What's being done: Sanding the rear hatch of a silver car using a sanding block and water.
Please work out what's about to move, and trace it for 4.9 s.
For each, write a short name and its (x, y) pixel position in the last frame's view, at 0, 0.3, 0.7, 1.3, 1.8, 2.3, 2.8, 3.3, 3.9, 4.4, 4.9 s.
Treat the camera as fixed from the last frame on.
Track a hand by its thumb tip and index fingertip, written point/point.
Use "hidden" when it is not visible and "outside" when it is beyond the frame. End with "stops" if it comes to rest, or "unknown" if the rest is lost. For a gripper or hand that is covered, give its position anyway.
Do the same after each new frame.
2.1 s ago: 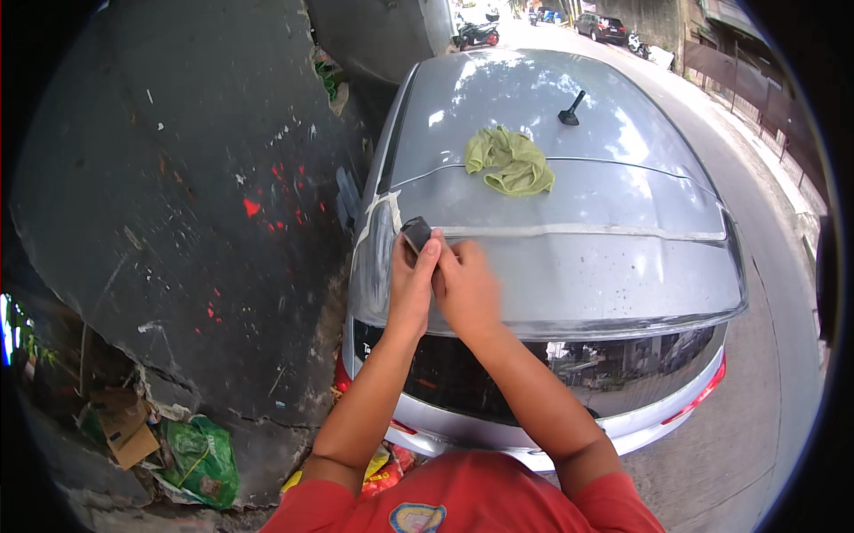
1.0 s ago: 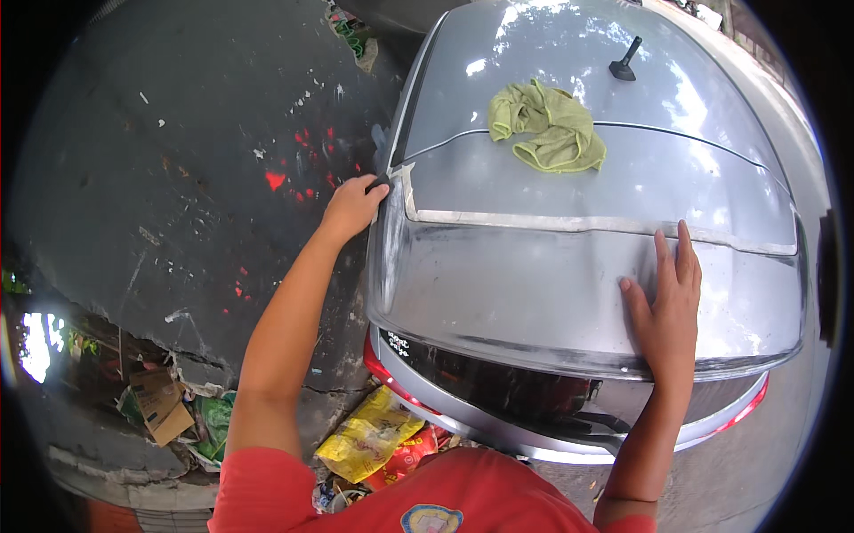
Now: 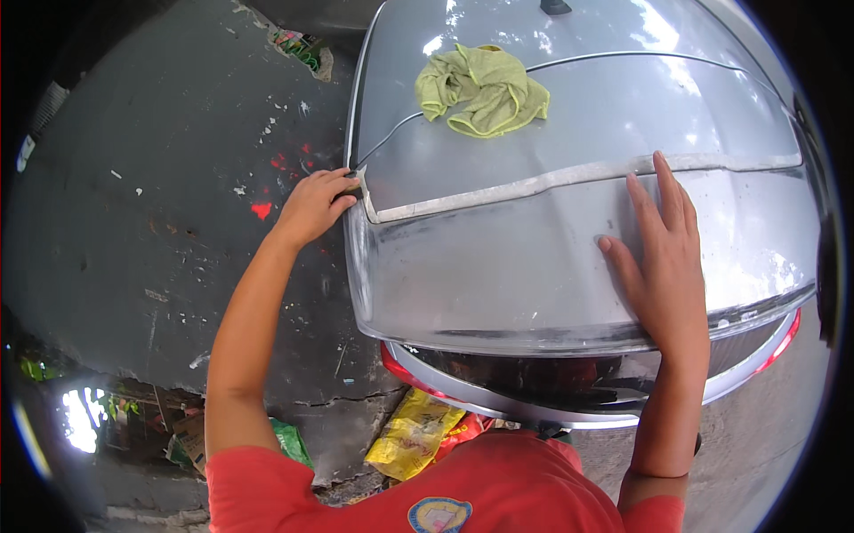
black sanding block wrapped in sandpaper: (350, 184) (348, 176) (355, 213) (351, 191) (356, 214) (348, 186) (359, 257) (354, 294) (372, 214) (458, 211) (420, 262)
left hand: (350, 203)/(354, 185) (350, 195)/(355, 178) (353, 228)/(357, 208) (351, 212)/(356, 191) (356, 232)/(362, 214) (347, 207)/(357, 186) (360, 279)/(367, 257) (355, 320)/(364, 299) (390, 232)/(368, 198) (466, 238)/(428, 199) (394, 255)/(389, 221)
right hand: (621, 241)/(639, 181) (624, 240)/(643, 186) (623, 244)/(641, 190) (629, 238)/(639, 182) (631, 238)/(638, 184) (620, 244)/(627, 183) (627, 247)/(636, 188) (624, 240)/(635, 183) (636, 233)/(644, 180) (484, 237)/(457, 154) (395, 269)/(401, 234)

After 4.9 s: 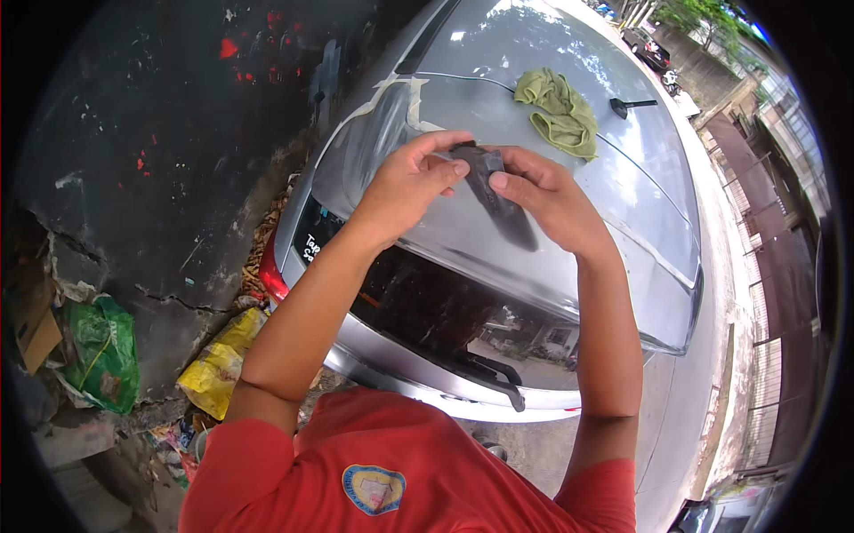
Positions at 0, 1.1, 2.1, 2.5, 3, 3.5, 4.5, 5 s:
black sanding block wrapped in sandpaper: (486, 184) (502, 269) (495, 275) (507, 275) (518, 278) (421, 229) (392, 196) (398, 166)
left hand: (461, 164)/(461, 136) (389, 153)/(374, 109) (388, 148)/(378, 106) (383, 147)/(375, 105) (384, 147)/(374, 106) (391, 148)/(378, 104) unknown
right hand: (492, 177)/(483, 154) (499, 277)/(513, 261) (510, 295)/(506, 265) (516, 284)/(518, 263) (522, 293)/(533, 272) (423, 244)/(439, 222) (394, 213)/(412, 196) (398, 189)/(406, 169)

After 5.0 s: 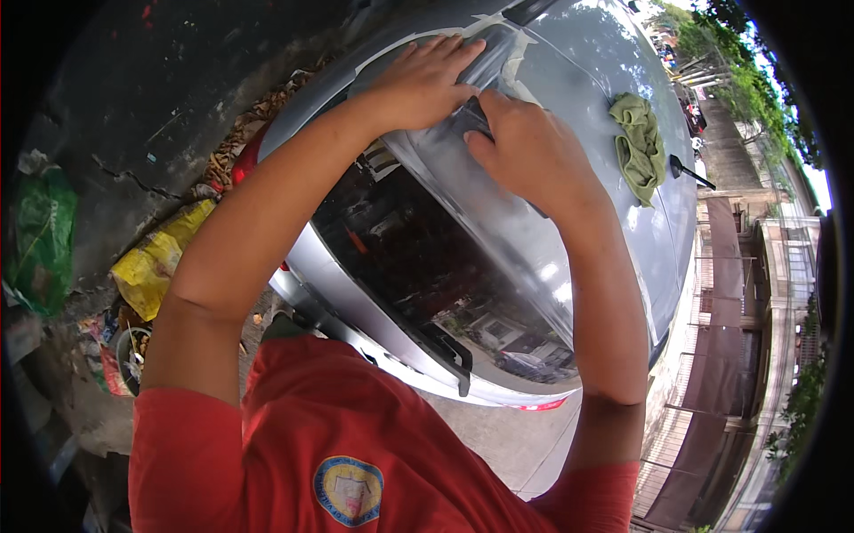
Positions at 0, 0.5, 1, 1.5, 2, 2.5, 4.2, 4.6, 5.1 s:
black sanding block wrapped in sandpaper: (479, 120) (480, 119) (491, 116) (479, 132) (444, 165) (478, 208) (439, 145) (465, 187) (501, 224)
right hand: (468, 145)/(485, 127) (480, 146)/(480, 124) (498, 136)/(501, 114) (482, 153)/(485, 133) (453, 186)/(463, 165) (485, 217)/(493, 196) (461, 183)/(468, 162) (486, 220)/(497, 200) (498, 234)/(514, 214)

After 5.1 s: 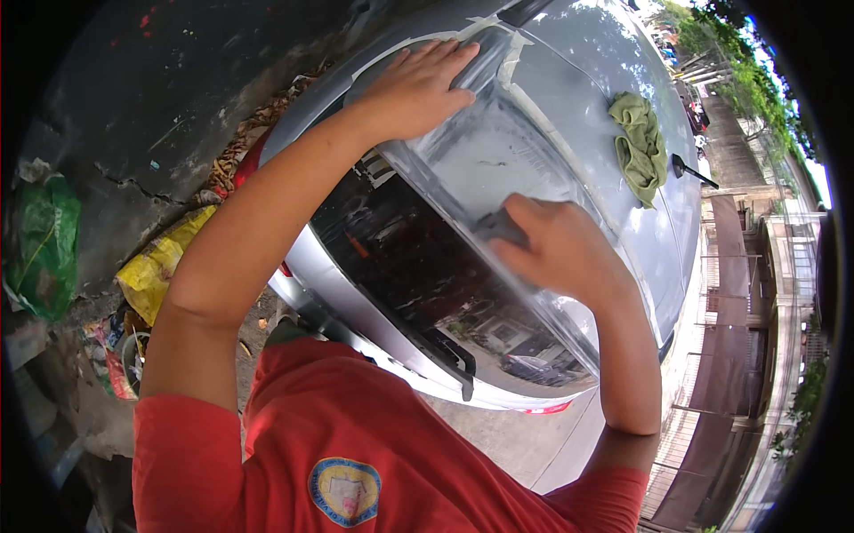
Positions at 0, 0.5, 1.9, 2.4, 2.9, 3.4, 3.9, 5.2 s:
black sanding block wrapped in sandpaper: (500, 228) (481, 206) (454, 179) (445, 142) (442, 162) (445, 163) (460, 190) (622, 365)
right hand: (497, 238)/(514, 218) (487, 226)/(502, 207) (455, 189)/(461, 163) (460, 156)/(466, 131) (462, 172)/(469, 150) (455, 188)/(455, 162) (470, 195)/(478, 174) (649, 367)/(644, 360)

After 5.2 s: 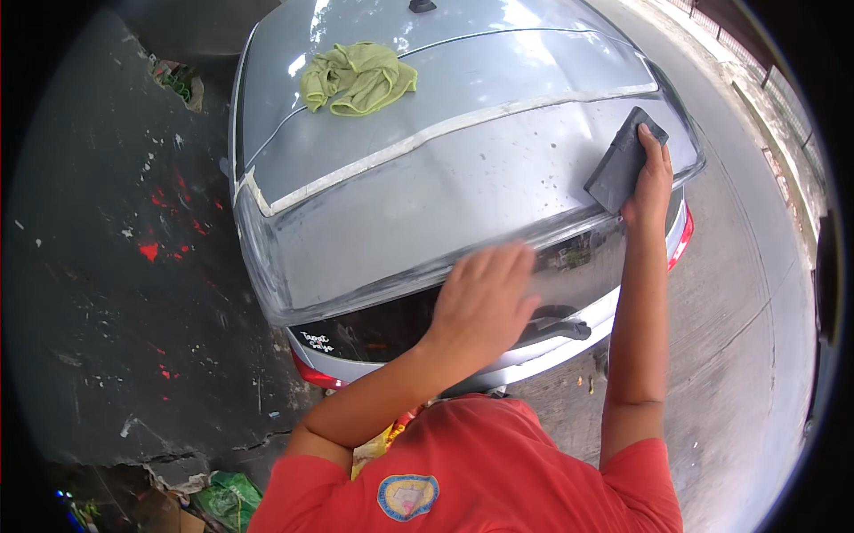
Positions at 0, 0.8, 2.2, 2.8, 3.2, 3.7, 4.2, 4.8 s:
black sanding block wrapped in sandpaper: (624, 161) (418, 199) (406, 261) (397, 262) (410, 259) (445, 250) (464, 241) (459, 246)
left hand: (534, 297)/(528, 249) (423, 206)/(408, 173) (415, 283)/(410, 221) (418, 279)/(410, 220) (422, 280)/(420, 222) (455, 268)/(462, 208) (473, 262)/(476, 206) (475, 262)/(481, 212)
right hand: (641, 126)/(635, 126) (555, 145)/(553, 97) (586, 141)/(597, 116) (590, 143)/(600, 121) (590, 143)/(599, 126) (591, 145)/(602, 126) stops

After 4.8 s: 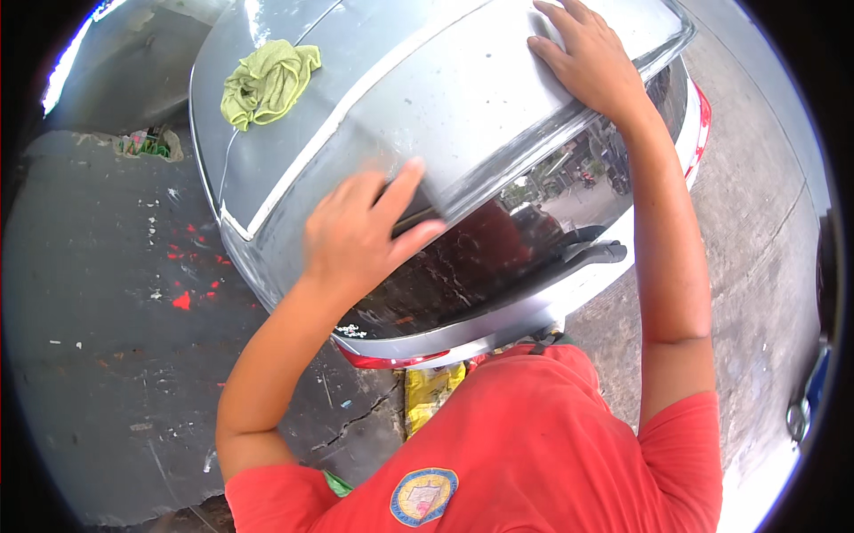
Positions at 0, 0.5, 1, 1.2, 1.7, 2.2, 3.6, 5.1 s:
black sanding block wrapped in sandpaper: (415, 209) (367, 236) (308, 242) (309, 238) (307, 242) (307, 241) (369, 113) (390, 238)
left hand: (442, 220)/(425, 164) (391, 250)/(361, 195) (329, 239)/(288, 219) (329, 238)/(291, 219) (323, 244)/(287, 219) (323, 243)/(287, 220) (372, 126)/(363, 124) (277, 270)/(245, 266)
right hand: (541, 38)/(548, 4) (550, 47)/(540, 9) (407, 293)/(381, 263) (465, 257)/(432, 228) (616, 130)/(589, 105) (627, 115)/(609, 74) (393, 168)/(361, 71) (420, 259)/(384, 259)

